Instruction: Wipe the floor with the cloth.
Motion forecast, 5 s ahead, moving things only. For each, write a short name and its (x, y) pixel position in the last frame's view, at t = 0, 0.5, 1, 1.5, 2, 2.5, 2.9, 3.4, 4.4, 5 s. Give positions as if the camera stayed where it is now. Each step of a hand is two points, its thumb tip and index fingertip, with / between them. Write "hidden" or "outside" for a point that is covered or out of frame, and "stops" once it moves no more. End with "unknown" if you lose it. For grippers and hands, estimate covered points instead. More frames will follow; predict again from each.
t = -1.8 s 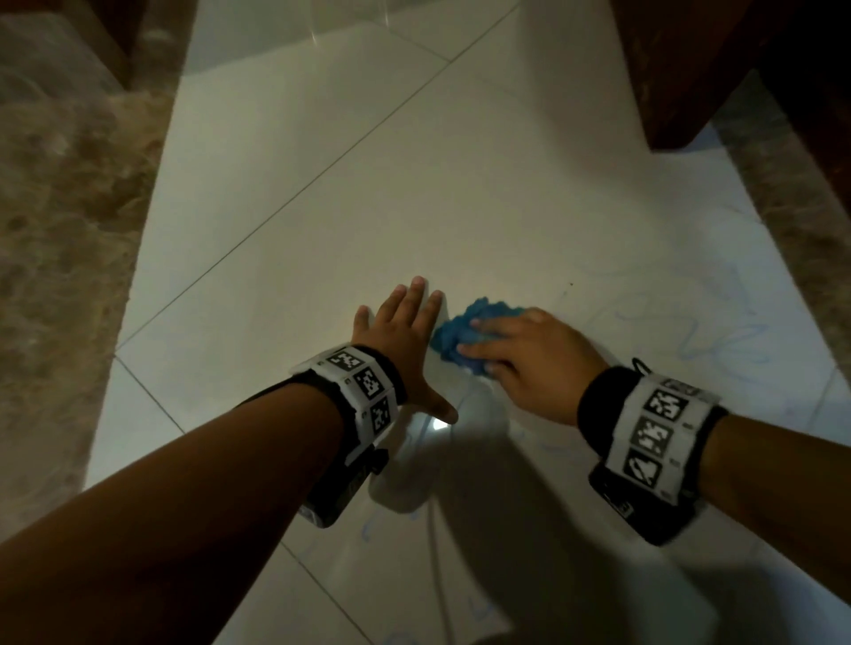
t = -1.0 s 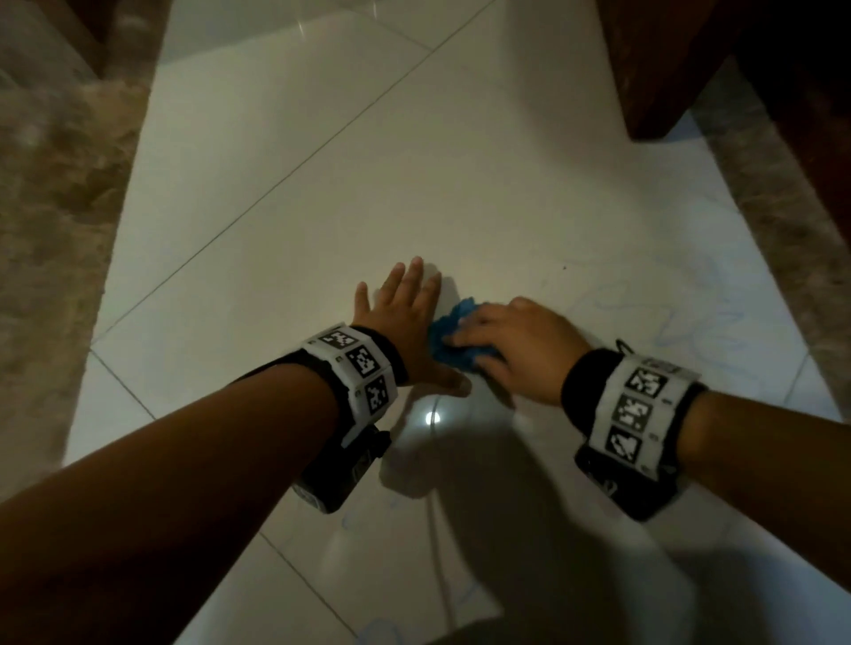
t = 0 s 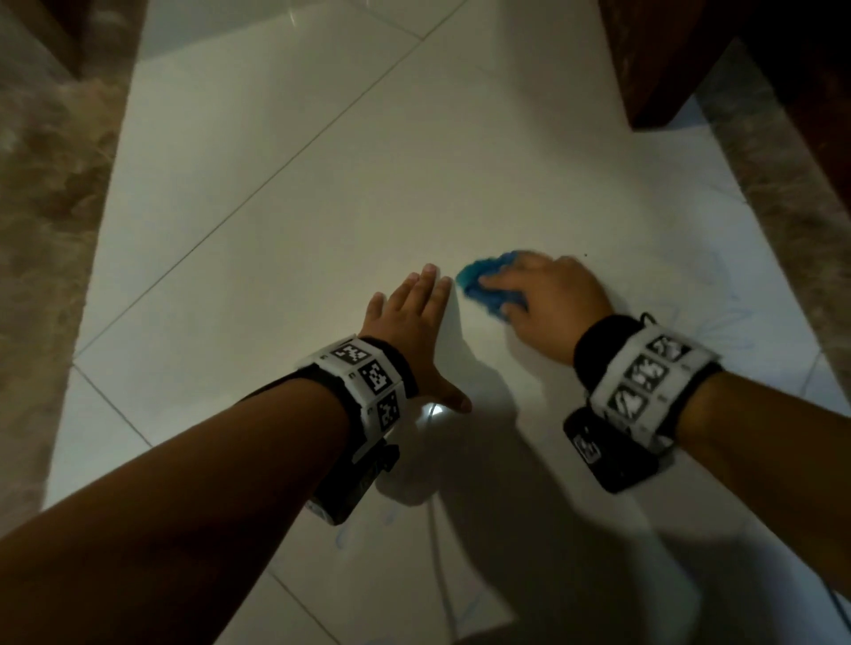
blue cloth: (493, 283) (458, 338) (489, 291) (478, 298) (475, 312) (477, 322) (464, 332) (484, 304) (542, 261) (608, 248)
left hand: (470, 404)/(445, 272) (471, 401)/(446, 271) (469, 403)/(444, 269) (470, 405)/(445, 268) (471, 404)/(446, 269) (469, 404)/(446, 270) (469, 402)/(444, 270) (470, 402)/(446, 271) (468, 405)/(445, 271) (503, 392)/(479, 265)
right hand: (497, 301)/(477, 278) (470, 356)/(438, 332) (506, 293)/(477, 271) (495, 309)/(466, 290) (488, 320)/(458, 304) (491, 334)/(462, 311) (486, 351)/(453, 330) (499, 314)/(476, 291) (540, 278)/(526, 252) (611, 269)/(598, 242)

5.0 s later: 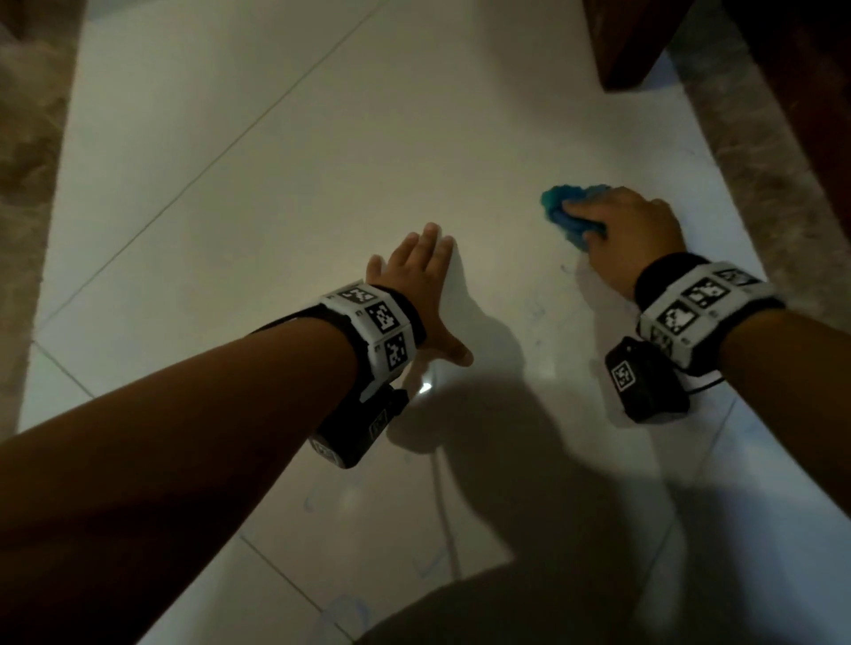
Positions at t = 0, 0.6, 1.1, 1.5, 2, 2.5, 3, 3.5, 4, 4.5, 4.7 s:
blue cloth: (576, 214) (501, 262) (474, 279) (481, 286) (509, 262) (569, 241) (576, 241) (543, 267) (509, 298) (593, 227) (640, 208)
left hand: (470, 360)/(446, 234) (469, 360)/(447, 231) (470, 358)/(446, 232) (471, 359)/(446, 232) (470, 359)/(447, 234) (509, 370)/(489, 242) stops
right hand: (578, 235)/(566, 208) (514, 283)/(488, 258) (493, 297)/(466, 275) (504, 302)/(477, 279) (525, 279)/(503, 255) (571, 261)/(557, 233) (575, 264)/(564, 235) (546, 289)/(530, 263) (524, 320)/(499, 293) (607, 236)/(588, 206) (638, 235)/(633, 207)

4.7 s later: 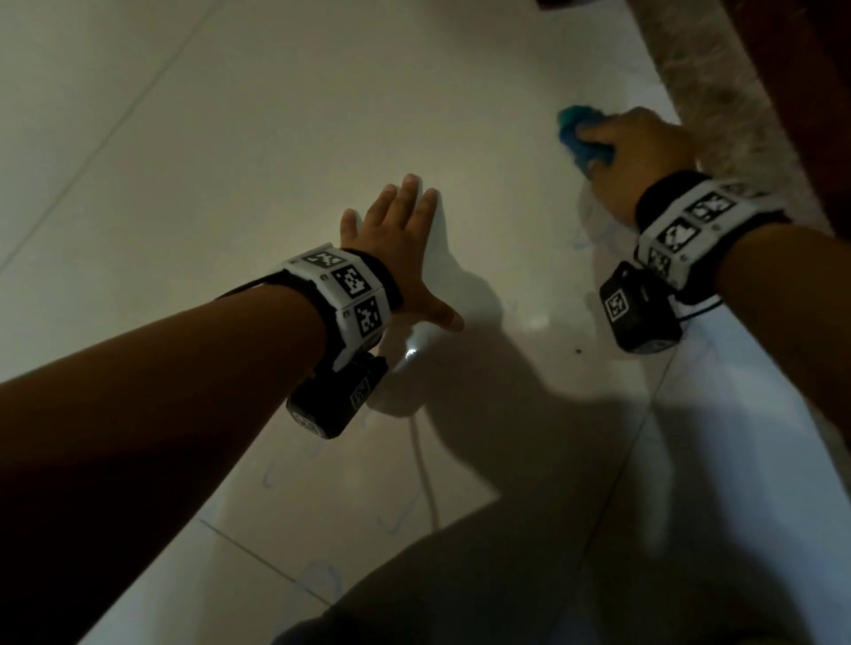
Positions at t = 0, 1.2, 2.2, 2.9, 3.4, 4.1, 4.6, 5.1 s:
blue cloth: (585, 137) (573, 166) (547, 188) (523, 230) (530, 225) (625, 172) (634, 187) (602, 207)
left hand: (461, 324)/(430, 187) (487, 314)/(465, 178) (488, 315)/(466, 179) (488, 315)/(466, 177) (487, 314)/(467, 178) (487, 314)/(463, 180) (482, 311)/(457, 185) (487, 335)/(462, 205)
right hand: (584, 166)/(578, 136) (577, 186)/(562, 160) (555, 215)/(535, 187) (540, 252)/(512, 228) (554, 242)/(529, 217) (632, 200)/(617, 172) (641, 215)/(630, 185) (605, 236)/(590, 205)

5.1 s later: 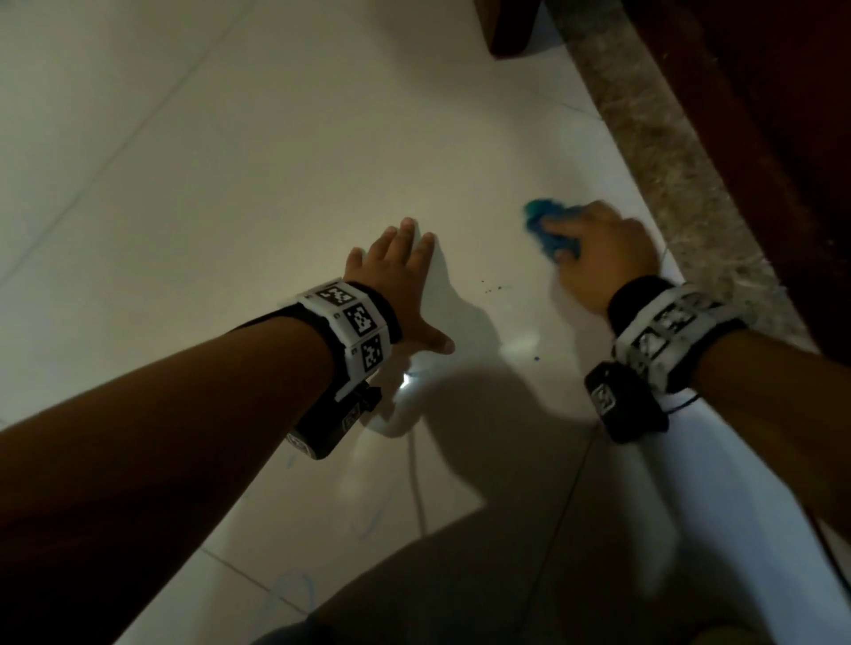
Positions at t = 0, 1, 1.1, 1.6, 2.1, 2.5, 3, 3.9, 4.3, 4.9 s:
blue cloth: (553, 227) (473, 262) (497, 227) (468, 270) (496, 247) (538, 256) (469, 259) (583, 222) (480, 292) (359, 252)
left hand: (453, 346)/(427, 227) (452, 345)/(426, 229) (450, 346)/(426, 231) (451, 344)/(425, 230) (450, 346)/(426, 229) (449, 347)/(425, 233) (426, 351)/(405, 235) (434, 350)/(411, 234) (404, 342)/(384, 239) (331, 271)/(315, 211)
right hand: (557, 253)/(543, 226) (488, 273)/(463, 251) (510, 236)/(488, 212) (497, 282)/(461, 266) (522, 262)/(494, 241) (544, 286)/(525, 254) (483, 280)/(459, 252) (593, 251)/(579, 218) (496, 314)/(470, 283) (365, 248)/(345, 211)

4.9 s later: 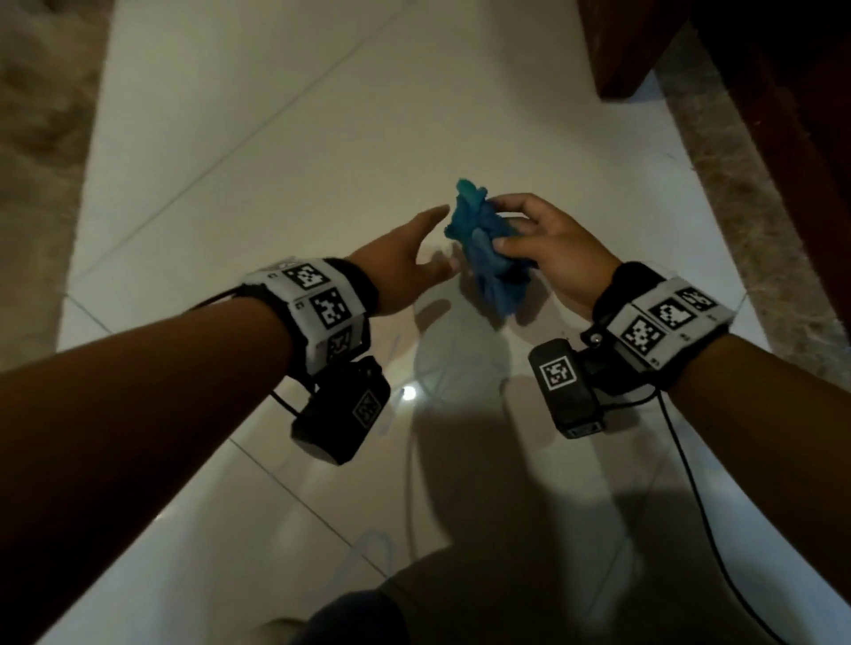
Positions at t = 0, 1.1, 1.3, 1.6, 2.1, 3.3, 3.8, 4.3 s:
blue cloth: (487, 247) (448, 278) (448, 274) (460, 259) (457, 259) (482, 237) (490, 223) (467, 234)
left hand: (456, 260)/(444, 207) (459, 250)/(450, 239) (461, 254)/(453, 242) (446, 233)/(444, 238) (463, 219)/(447, 216) (448, 242)/(434, 203) (429, 192)/(427, 201) (417, 219)/(463, 179)
right hand: (493, 245)/(484, 209) (452, 231)/(454, 224) (466, 232)/(465, 223) (489, 226)/(483, 213) (475, 235)/(474, 215) (520, 192)/(509, 152) (541, 165)/(522, 138) (530, 189)/(513, 167)

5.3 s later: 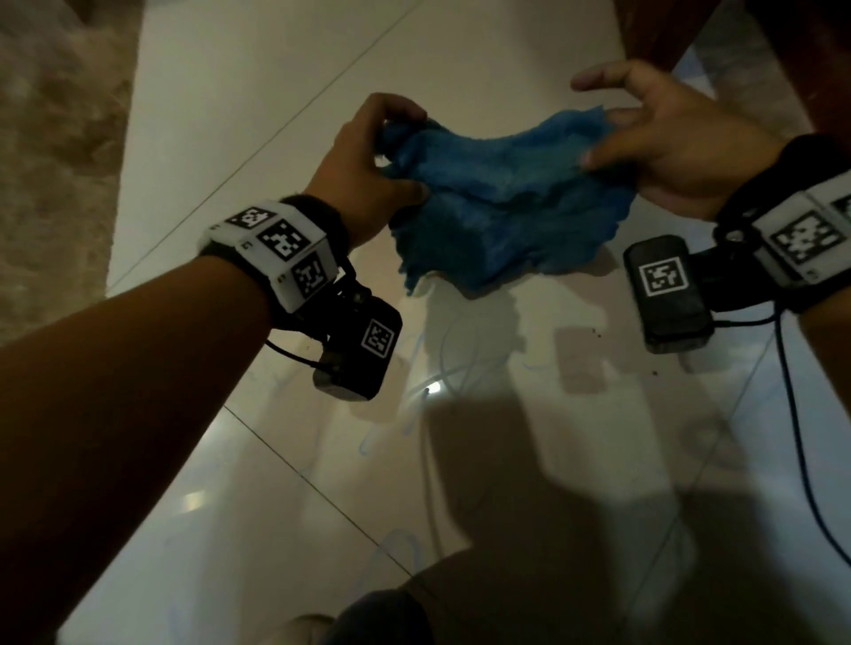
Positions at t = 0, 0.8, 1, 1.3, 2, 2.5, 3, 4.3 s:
blue cloth: (508, 197) (494, 199) (491, 206) (488, 210) (506, 209) (494, 225) (488, 234) (490, 225)
left hand: (430, 193)/(424, 120) (409, 161)/(406, 163) (412, 165)/(411, 167) (429, 161)/(432, 161) (459, 213)/(451, 151) (464, 241)/(465, 176) (463, 225)/(457, 213) (428, 339)/(407, 233)
right hand: (576, 161)/(568, 91) (575, 168)/(557, 165) (572, 159)/(552, 162) (545, 165)/(532, 170) (530, 182)/(519, 146) (515, 258)/(496, 194) (502, 230)/(498, 209) (496, 237)/(482, 207)

